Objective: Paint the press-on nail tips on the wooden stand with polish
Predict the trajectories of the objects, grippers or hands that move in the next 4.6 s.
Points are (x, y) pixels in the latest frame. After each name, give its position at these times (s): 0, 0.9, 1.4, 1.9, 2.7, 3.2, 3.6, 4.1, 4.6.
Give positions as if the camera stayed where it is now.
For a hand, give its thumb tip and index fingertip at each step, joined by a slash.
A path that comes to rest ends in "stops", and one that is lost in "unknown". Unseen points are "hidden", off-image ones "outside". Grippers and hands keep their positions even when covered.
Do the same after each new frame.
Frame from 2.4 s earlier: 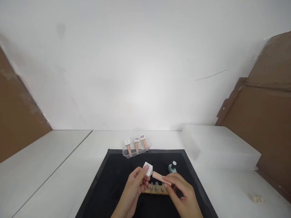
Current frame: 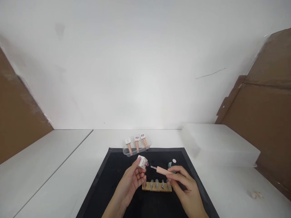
white square nail polish bottle: (143, 162) (136, 162) (133, 165) stops
peach polish cap with brush: (164, 171) (166, 172) (169, 171) (170, 167) (175, 165) (174, 166) (177, 161) (178, 156) (175, 173)
wooden stand with press-on nail tips: (157, 187) (157, 187) (157, 187) (158, 187) (161, 187) (164, 189) (165, 188) (161, 183) (166, 194)
left hand: (142, 158)/(144, 166) (137, 161)/(138, 165) (131, 175)/(137, 162) (145, 193)/(149, 171) (158, 189)/(156, 181) (162, 189)/(158, 185) (164, 184)/(159, 182) (159, 179)/(153, 179) (163, 187)/(160, 189)
right hand: (170, 176)/(165, 180) (172, 175)/(169, 175) (174, 171)/(170, 170) (175, 165)/(170, 165) (180, 163)/(176, 163) (180, 164)/(175, 163) (182, 161)/(179, 160) (185, 152)/(181, 153) (179, 166)/(174, 168)

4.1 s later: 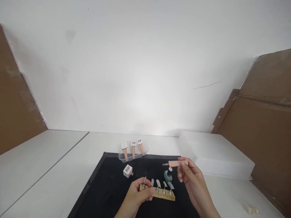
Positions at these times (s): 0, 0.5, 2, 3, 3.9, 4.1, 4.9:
peach polish cap with brush: (176, 163) (172, 181) (170, 184) (173, 174) (170, 185) (170, 185) (172, 182)
wooden stand with press-on nail tips: (158, 193) (164, 197) (166, 200) (158, 190) (164, 192) (164, 192) (164, 194)
left hand: (156, 188)/(150, 187) (160, 196)/(156, 199) (160, 202)/(155, 200) (156, 197)/(150, 193) (160, 197)/(157, 196) (160, 197)/(157, 195) (160, 200)/(158, 199)
right hand: (183, 159)/(179, 160) (177, 174)/(172, 176) (174, 174)/(170, 179) (177, 173)/(174, 171) (169, 176)/(174, 184) (169, 176)/(174, 184) (172, 171)/(176, 179)

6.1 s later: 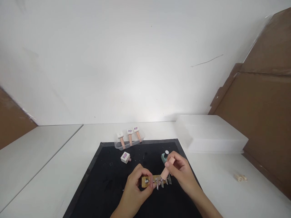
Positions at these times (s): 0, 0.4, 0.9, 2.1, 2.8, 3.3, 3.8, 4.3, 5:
peach polish cap with brush: (166, 171) (165, 170) (165, 174) (167, 168) (168, 161) (164, 169) (161, 171) (162, 170) (163, 169)
wooden stand with press-on nail tips: (156, 181) (157, 182) (157, 181) (156, 181) (154, 181) (158, 193) (159, 194) (158, 194) (157, 194)
left hand: (153, 181)/(151, 183) (154, 183)/(152, 185) (154, 181)/(152, 184) (152, 183)/(150, 185) (152, 180)/(146, 182) (153, 183)/(150, 176) (153, 183)/(148, 171) (150, 181)/(147, 170) (150, 181)/(146, 170)
right hand: (164, 160)/(171, 168) (162, 161)/(171, 169) (160, 165)/(170, 171) (165, 157)/(172, 167) (168, 155)/(169, 159) (167, 165)/(164, 164) (165, 170)/(161, 169) (166, 168)/(163, 168) (167, 168)/(163, 165)

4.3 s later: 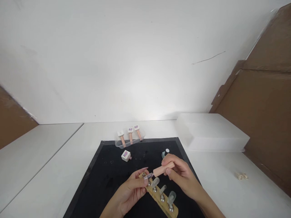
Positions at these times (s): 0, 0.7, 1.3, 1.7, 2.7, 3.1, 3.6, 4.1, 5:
left hand: (150, 181)/(147, 170) (149, 181)/(145, 169) (148, 180)/(144, 168) (149, 181)/(145, 169) (149, 181)/(145, 170) (148, 180)/(145, 170) (150, 176)/(150, 170) (147, 175)/(147, 169) (147, 176)/(146, 168)
right hand: (165, 168)/(162, 167) (167, 168)/(163, 165) (167, 164)/(164, 166) (168, 165)/(164, 166) (167, 162)/(164, 163) (169, 162)/(166, 165) (167, 168)/(164, 169) stops

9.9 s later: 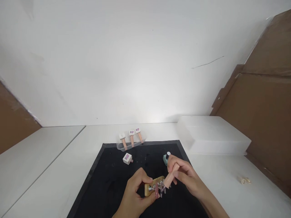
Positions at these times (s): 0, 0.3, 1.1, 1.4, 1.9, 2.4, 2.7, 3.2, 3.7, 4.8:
peach polish cap with brush: (170, 177) (170, 180) (171, 170) (171, 175) (169, 172) (169, 177) (170, 171) (169, 175) (171, 169) (166, 171)
wooden stand with press-on nail tips: (157, 185) (158, 185) (158, 188) (156, 185) (157, 188) (158, 187) (159, 189) (158, 187) (156, 187) (160, 198)
left hand: (158, 190)/(152, 188) (160, 190)/(155, 190) (159, 195)/(154, 191) (156, 190)/(146, 185) (158, 195)/(148, 186) (159, 194)/(149, 186) (160, 196)/(149, 187) (160, 193)/(149, 186) (156, 191)/(146, 185) (149, 178)/(149, 173)
right hand: (173, 170)/(170, 175) (171, 172)/(169, 178) (173, 161)/(171, 166) (174, 167)/(171, 172) (172, 164)/(169, 169) (172, 168)/(170, 174) (171, 161)/(170, 168) (170, 166)/(169, 172) (174, 160)/(171, 165) (172, 167)/(167, 166)

